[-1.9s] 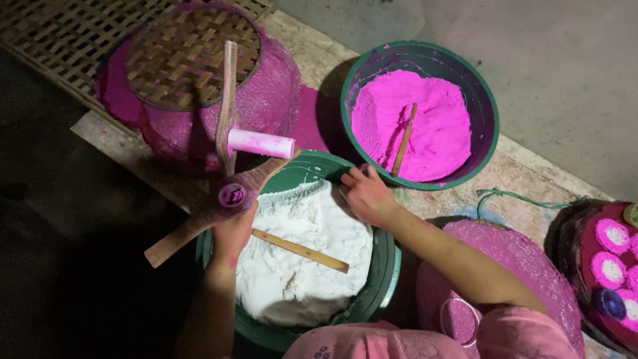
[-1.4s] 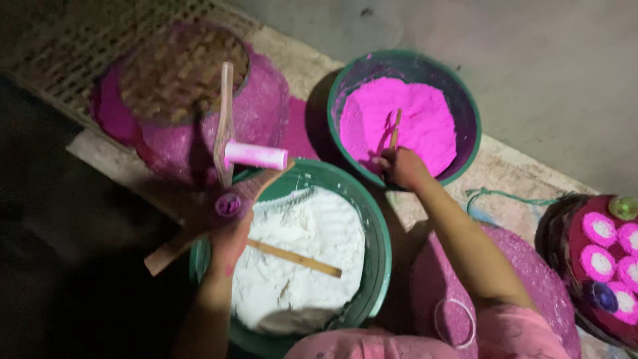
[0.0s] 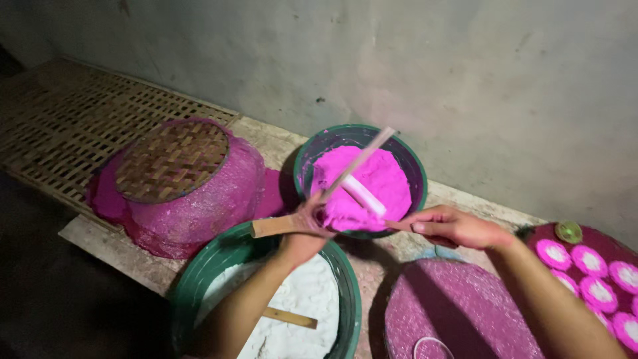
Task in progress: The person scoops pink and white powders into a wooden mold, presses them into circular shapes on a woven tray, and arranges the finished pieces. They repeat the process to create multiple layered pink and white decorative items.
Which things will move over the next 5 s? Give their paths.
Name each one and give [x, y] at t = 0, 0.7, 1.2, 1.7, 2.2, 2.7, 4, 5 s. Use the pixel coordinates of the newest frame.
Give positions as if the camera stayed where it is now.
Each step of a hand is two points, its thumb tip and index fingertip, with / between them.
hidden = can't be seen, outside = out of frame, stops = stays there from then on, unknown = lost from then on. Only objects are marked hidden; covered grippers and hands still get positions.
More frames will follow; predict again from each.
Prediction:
wooden dough press with plunger: [321, 207] [335, 233] [332, 236] [344, 236] [336, 230] [323, 216] [323, 199] [389, 304]
pink-stained wooden spatula: [397, 225] [392, 245] [390, 252] [377, 255] [377, 234] [396, 241] [363, 221] [355, 207]
left hand: [339, 222]/[323, 195] [344, 252]/[338, 236] [341, 255]/[339, 224] [346, 250]/[343, 215] [340, 242]/[335, 206] [332, 229]/[327, 213] [337, 212]/[329, 187] [390, 326]/[386, 295]
right hand: [414, 226]/[399, 225] [456, 263]/[422, 236] [437, 270]/[406, 242] [414, 273]/[390, 242] [442, 264]/[411, 232] [438, 266]/[411, 236] [374, 241]/[364, 220] [463, 309]/[466, 247]

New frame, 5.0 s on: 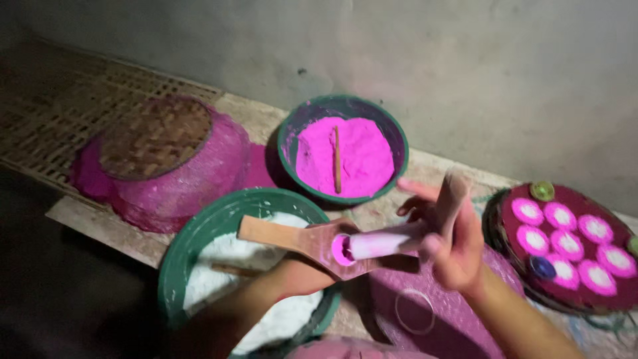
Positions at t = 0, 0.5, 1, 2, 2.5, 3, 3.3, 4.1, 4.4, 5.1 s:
wooden dough press with plunger: [364, 246] [412, 303] [576, 327] [577, 325] [574, 345] [496, 353] [480, 331] [467, 317] [448, 311] [494, 281]
thin white ring: [415, 311] [415, 311] [415, 311] [432, 325] [434, 338] [439, 340] stops
round pink mesh tray: [447, 294] [447, 294] [448, 299] [462, 301] stops
left hand: [366, 268]/[362, 242] [410, 335]/[421, 311] [402, 284]/[383, 246] [440, 351]/[418, 293] [422, 333]/[414, 315] [411, 283]/[448, 256] [403, 288]/[411, 267] [395, 263]/[403, 264] [382, 255]/[390, 258] [423, 282]/[425, 268]
right hand: [428, 242]/[430, 185] [467, 355]/[484, 291] outside/[558, 353] outside/[539, 347] outside outside [525, 346]/outside [499, 341]/[500, 358] [479, 339]/[465, 337] [530, 321]/[508, 320]

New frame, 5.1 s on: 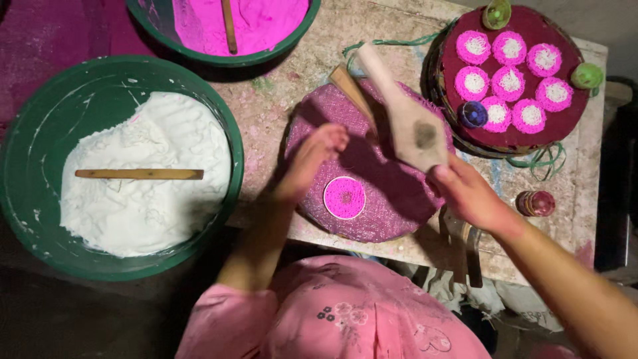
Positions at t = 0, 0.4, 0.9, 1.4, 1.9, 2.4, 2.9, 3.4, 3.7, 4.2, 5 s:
wooden dough press with plunger: [411, 130] [474, 150] [495, 158] [483, 157] [366, 184] [333, 160] [350, 152] [349, 162] [383, 129] [467, 148] [485, 157]
thin white ring: [345, 197] [349, 196] [328, 155] [334, 176] [327, 184] [327, 184] [327, 184] [327, 184] [327, 184] [333, 179] [336, 136]
left hand: [332, 144]/[341, 128] [353, 221]/[349, 165] [317, 154]/[298, 117] [318, 205]/[328, 190] [266, 117]/[316, 102] [237, 117]/[262, 128] [264, 104]/[283, 118] [268, 119]/[286, 131] [308, 113]/[327, 114] [341, 202]/[338, 143] [345, 166]/[351, 97]
right hand: [439, 166]/[422, 168] [499, 204]/[446, 175] [520, 209]/[466, 182] [507, 206]/[460, 182] [404, 192]/[394, 220] [355, 178]/[362, 189] [366, 171]/[377, 165] [370, 178]/[380, 189] [409, 151]/[419, 149] [489, 186]/[450, 192] [482, 203]/[452, 206]

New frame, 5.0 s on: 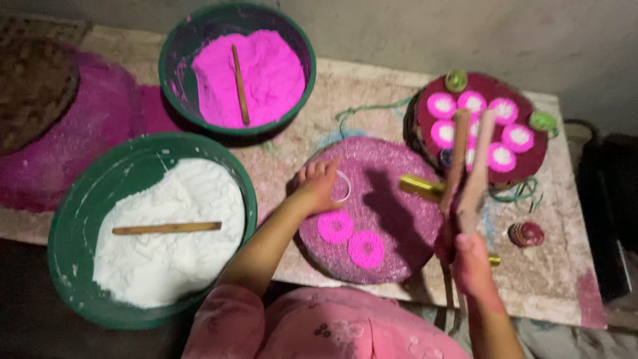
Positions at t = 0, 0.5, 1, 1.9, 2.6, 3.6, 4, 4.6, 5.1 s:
wooden dough press with plunger: [463, 194] [286, 269] [200, 235] [189, 104] [176, 107] [178, 106] [129, 62] [140, 66] [144, 63]
pink-stained wooden spatula: [240, 85] [240, 85] [240, 85] [240, 85] [240, 85] [240, 85] [240, 85] [228, 83] [259, 106]
left hand: [345, 212]/[344, 155] [289, 304]/[323, 271] [206, 237]/[231, 220] [213, 143]/[216, 139] [192, 124]/[178, 114] [204, 117]/[177, 88] [154, 63]/[154, 69] [163, 65]/[165, 65] [166, 60]/[167, 67]
right hand: [466, 234]/[444, 241] [342, 279]/[343, 224] [276, 222]/[273, 205] [220, 109]/[194, 56] [214, 100]/[213, 76] [218, 114]/[182, 93] [214, 63]/[214, 53] [220, 75]/[224, 78] [242, 114]/[235, 104]

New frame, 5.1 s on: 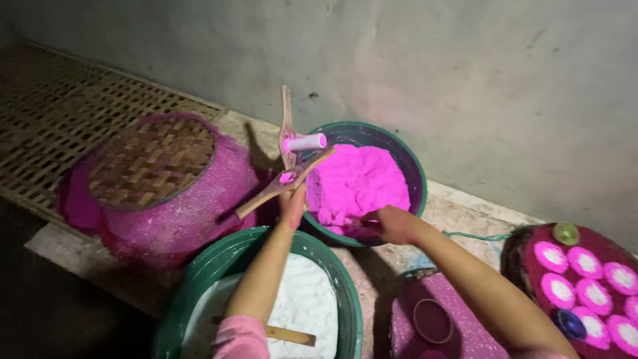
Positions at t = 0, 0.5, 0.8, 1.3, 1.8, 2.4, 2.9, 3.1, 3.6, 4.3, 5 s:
wooden dough press with plunger: [289, 170] [362, 240] [352, 262] [340, 252] [317, 216] [283, 173] [428, 344] outside outside outside outside
pink-stained wooden spatula: [367, 219] [421, 254] [390, 290] [376, 276] [361, 265] [386, 227] [367, 216] stops
thin white ring: [433, 321] [433, 321] [433, 321] [433, 321] [433, 321] [433, 321] [433, 321] [433, 321] [433, 321] [433, 321] outside
round pink mesh tray: [474, 321] [474, 321] [474, 321] [474, 321] [474, 321] [474, 321] [474, 321] [474, 321] [474, 321] outside outside
left hand: [308, 171]/[305, 176] [366, 251]/[363, 219] [361, 279]/[357, 257] [346, 268]/[345, 238] [330, 229]/[327, 207] [298, 198]/[300, 195] [417, 358]/[413, 333] outside outside outside/[384, 344] outside
right hand: [363, 232]/[355, 219] [435, 253]/[421, 239] [422, 311]/[396, 277] [415, 301]/[393, 267] [385, 288]/[371, 258] [384, 220]/[381, 193] outside/[519, 335] outside outside outside outside

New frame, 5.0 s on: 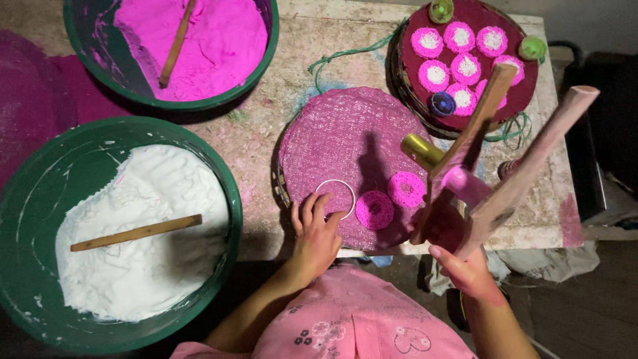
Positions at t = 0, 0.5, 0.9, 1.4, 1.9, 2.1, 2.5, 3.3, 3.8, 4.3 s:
wooden dough press with plunger: [469, 189] [365, 223] [368, 188] [346, 187] [346, 176] [338, 182] [381, 165] [437, 146] [435, 150] [421, 159]
thin white ring: [335, 199] [333, 201] [333, 201] [333, 201] [333, 201] [333, 201] [333, 201] [310, 155] [311, 182] [326, 191]
left hand: [337, 233]/[342, 213] [267, 151]/[321, 123] [282, 153]/[289, 135] [268, 148]/[274, 147] [268, 128]/[277, 130] [258, 138]/[269, 140] [299, 135]/[327, 126] [320, 174]/[291, 130] [309, 208]/[309, 190] [336, 213]/[330, 198]
right hand: [433, 252]/[428, 208] [418, 239]/[375, 250] [411, 192]/[400, 224] [376, 197]/[393, 233] [368, 192]/[365, 186] [362, 198]/[359, 199] [409, 183]/[407, 170] [476, 177]/[431, 171] [472, 182]/[427, 177] [459, 191]/[420, 180]

